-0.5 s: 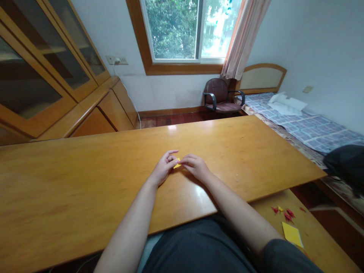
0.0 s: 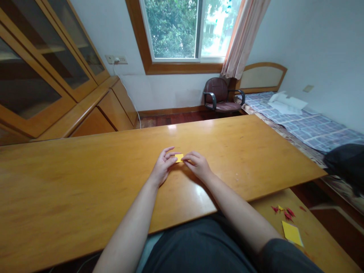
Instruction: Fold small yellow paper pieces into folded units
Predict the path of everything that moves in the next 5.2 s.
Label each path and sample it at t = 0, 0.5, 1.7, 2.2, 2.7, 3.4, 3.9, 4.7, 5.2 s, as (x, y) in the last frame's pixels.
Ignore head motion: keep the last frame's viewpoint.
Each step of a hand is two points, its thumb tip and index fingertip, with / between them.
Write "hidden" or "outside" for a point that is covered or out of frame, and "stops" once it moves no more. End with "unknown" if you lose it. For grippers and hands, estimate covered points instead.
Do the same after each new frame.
left hand: (177, 159)/(173, 148) (178, 158)/(174, 154) (181, 162)/(178, 158) (182, 161)/(179, 155) stops

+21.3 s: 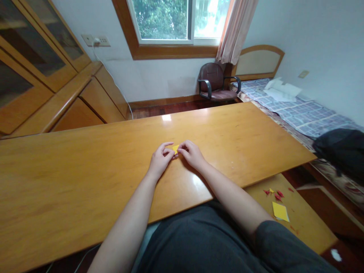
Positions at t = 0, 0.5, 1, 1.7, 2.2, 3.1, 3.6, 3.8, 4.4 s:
right hand: (179, 149)/(180, 151) (180, 149)/(181, 151) (179, 149)/(180, 151) (180, 149)/(180, 151) (179, 150)/(179, 151) (178, 151)/(179, 142) (179, 148)/(181, 143) (179, 149)/(181, 144) (177, 153)/(178, 145)

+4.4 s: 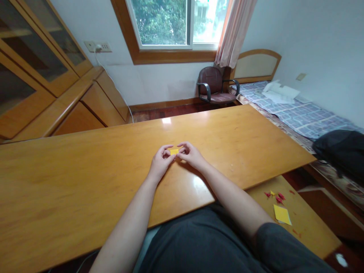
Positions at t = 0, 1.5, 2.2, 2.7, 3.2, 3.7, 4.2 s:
left hand: (176, 156)/(173, 148) (177, 154)/(173, 149) (176, 153)/(174, 154) stops
right hand: (177, 156)/(178, 148) (179, 152)/(181, 145) (178, 153)/(179, 150) (177, 155)/(178, 148) (178, 153)/(180, 155) (178, 153)/(179, 154) (176, 156)/(179, 158)

